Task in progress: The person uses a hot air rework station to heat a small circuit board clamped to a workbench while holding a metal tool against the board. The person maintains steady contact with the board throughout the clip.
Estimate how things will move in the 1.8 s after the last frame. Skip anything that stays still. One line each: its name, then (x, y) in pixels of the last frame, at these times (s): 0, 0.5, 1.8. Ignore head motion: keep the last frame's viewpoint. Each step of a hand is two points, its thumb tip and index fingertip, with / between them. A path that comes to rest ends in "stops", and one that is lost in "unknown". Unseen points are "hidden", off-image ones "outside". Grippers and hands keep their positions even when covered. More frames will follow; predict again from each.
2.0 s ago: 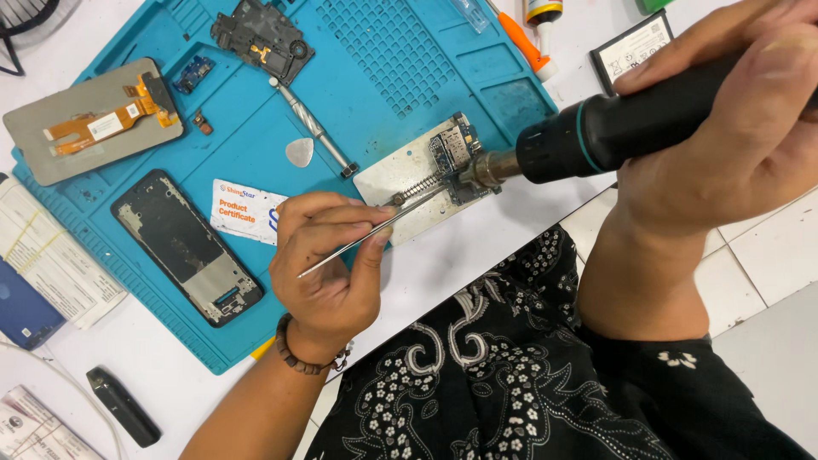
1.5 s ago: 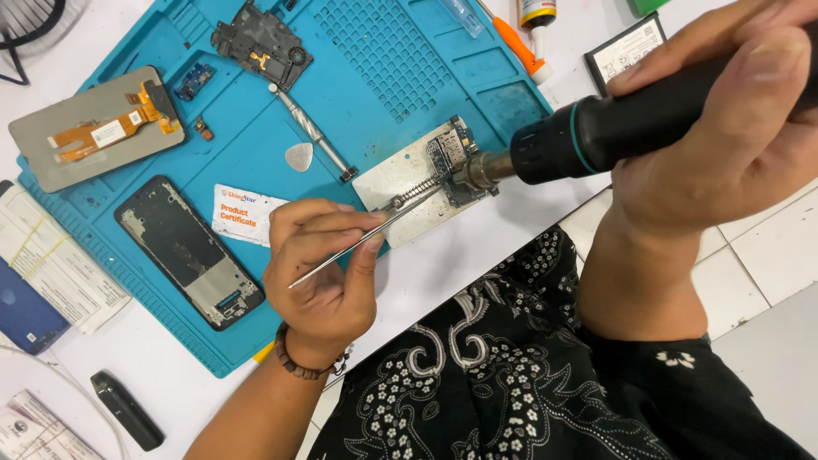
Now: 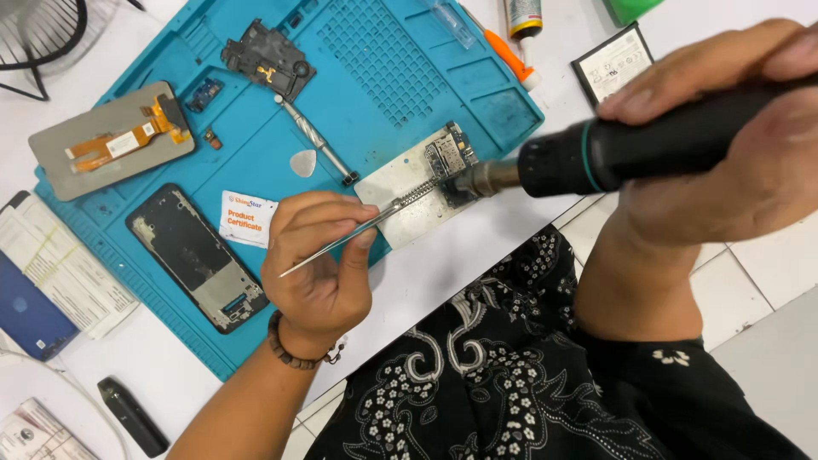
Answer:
left hand: (363, 228)/(349, 229) (371, 231)/(359, 232) (377, 240)/(363, 242)
right hand: (809, 99)/(756, 58) (808, 109)/(753, 73) outside/(763, 48)

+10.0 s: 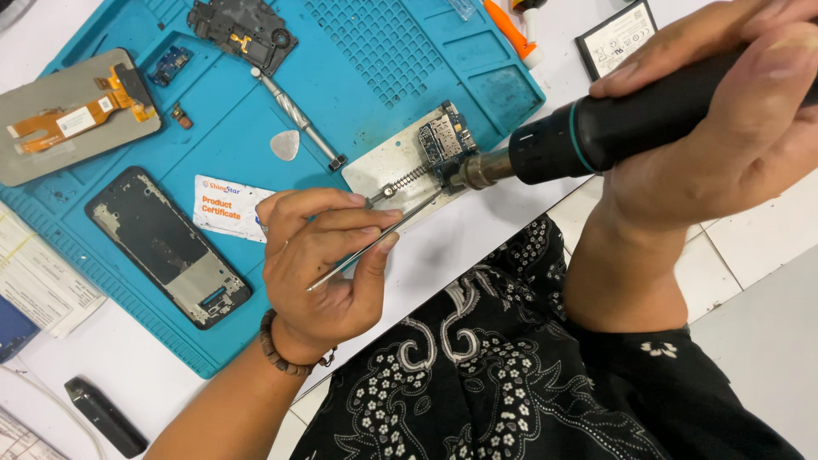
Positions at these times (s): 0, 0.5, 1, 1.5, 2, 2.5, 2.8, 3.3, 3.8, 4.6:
long metal tweezers: (376, 239) (371, 232) (369, 227) (370, 226) (371, 227) (368, 227) (370, 227) (364, 228) (342, 224) (355, 230)
left hand: (384, 232)/(369, 243) (377, 228)/(361, 236) (374, 221)/(361, 232) (375, 220)/(362, 231) (378, 219)/(362, 230) (376, 221)/(362, 232) (378, 219)/(362, 231) (372, 223)/(356, 231) (349, 215)/(332, 224) (361, 226)/(345, 232)
right hand: (800, 41)/(729, 40) (794, 37)/(718, 33) (786, 25)/(705, 35) (779, 23)/(691, 38) (776, 27)/(680, 44) (788, 21)/(677, 46) (780, 30)/(667, 54) (780, 20)/(660, 51) (786, 23)/(652, 58) (794, 25)/(650, 65)

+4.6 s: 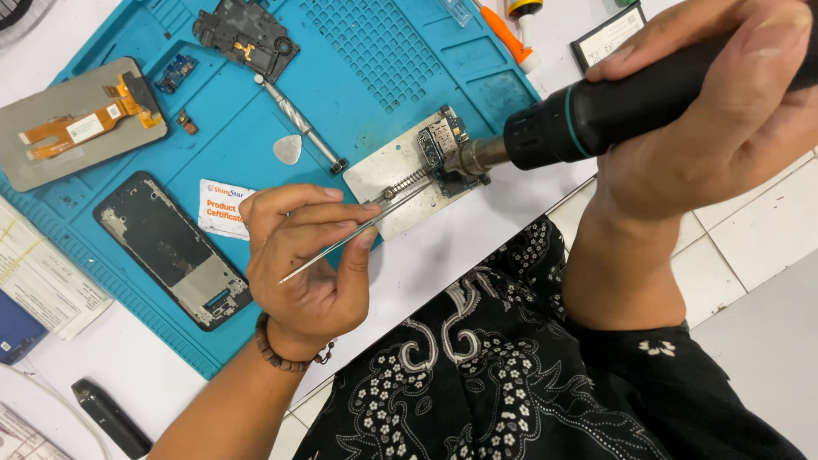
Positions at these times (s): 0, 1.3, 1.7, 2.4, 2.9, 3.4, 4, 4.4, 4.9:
right hand: (776, 29)/(642, 68) (778, 32)/(664, 51) (772, 31)/(646, 66) (769, 28)/(641, 68) (763, 26)/(651, 52) (776, 22)/(648, 65) (781, 23)/(641, 60) (770, 23)/(687, 22) (768, 22)/(661, 47)

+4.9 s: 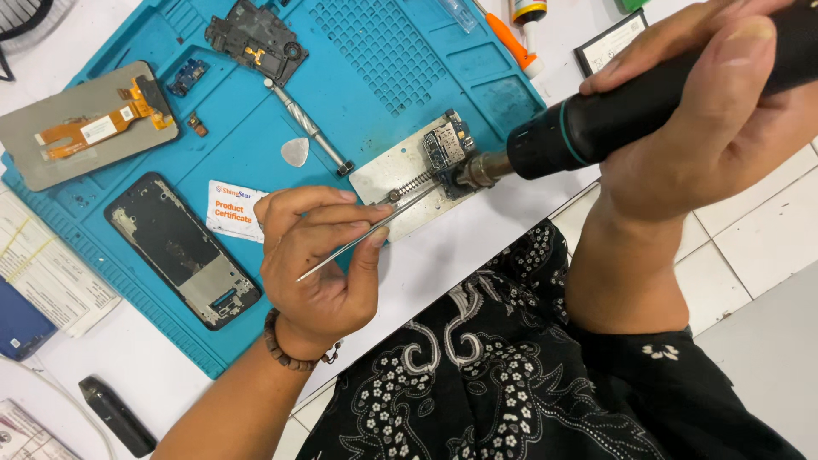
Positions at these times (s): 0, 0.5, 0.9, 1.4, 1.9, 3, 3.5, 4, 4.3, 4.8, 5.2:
black hot air gun: (611, 123) (611, 124) (609, 121) (618, 125) (620, 122) (613, 124) (619, 121) (620, 124) (616, 129) (623, 132) (635, 119)
long metal tweezers: (368, 231) (368, 232) (369, 231) (375, 228) (377, 228) (375, 229) (371, 230) (363, 227) (356, 223) (356, 223) (336, 224)
left hand: (374, 225)/(358, 234) (373, 227)/(359, 235) (377, 225)/(361, 233) (380, 222)/(367, 232) (384, 221)/(369, 233) (383, 222)/(368, 233) (378, 225)/(362, 234) (370, 221)/(356, 229) (361, 218)/(348, 225) (361, 218)/(346, 224) (341, 220)/(324, 228)
right hand: (761, 30)/(659, 54) (758, 30)/(659, 57) (759, 29)/(667, 45) (775, 35)/(690, 47) (781, 35)/(699, 44) (769, 38)/(661, 54) (773, 39)/(683, 46) (778, 41)/(704, 39) (771, 46)/(712, 30) (778, 45)/(721, 28) (808, 31)/(722, 33)

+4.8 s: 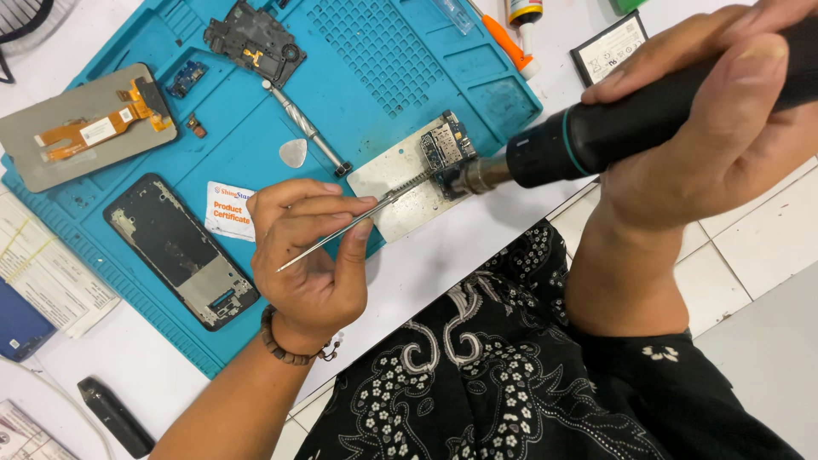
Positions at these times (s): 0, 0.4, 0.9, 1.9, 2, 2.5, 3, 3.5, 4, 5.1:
black hot air gun: (615, 132) (627, 119) (630, 121) (607, 122) (606, 120) (613, 116) (612, 115) (613, 121) (609, 127) (609, 126)
long metal tweezers: (353, 224) (333, 224) (319, 266) (292, 265) stops
left hand: (358, 219)/(342, 224) (337, 221)/(321, 229) (320, 261)/(307, 273) (298, 255)/(283, 267) stops
right hand: (764, 46)/(711, 28) (794, 32)/(711, 33) (788, 39)/(728, 32) (740, 35)/(683, 46) (743, 39)/(686, 48) (760, 35)/(701, 33) (755, 36)/(702, 32) (762, 32)/(652, 63) (751, 32)/(699, 24) (754, 35)/(693, 33)

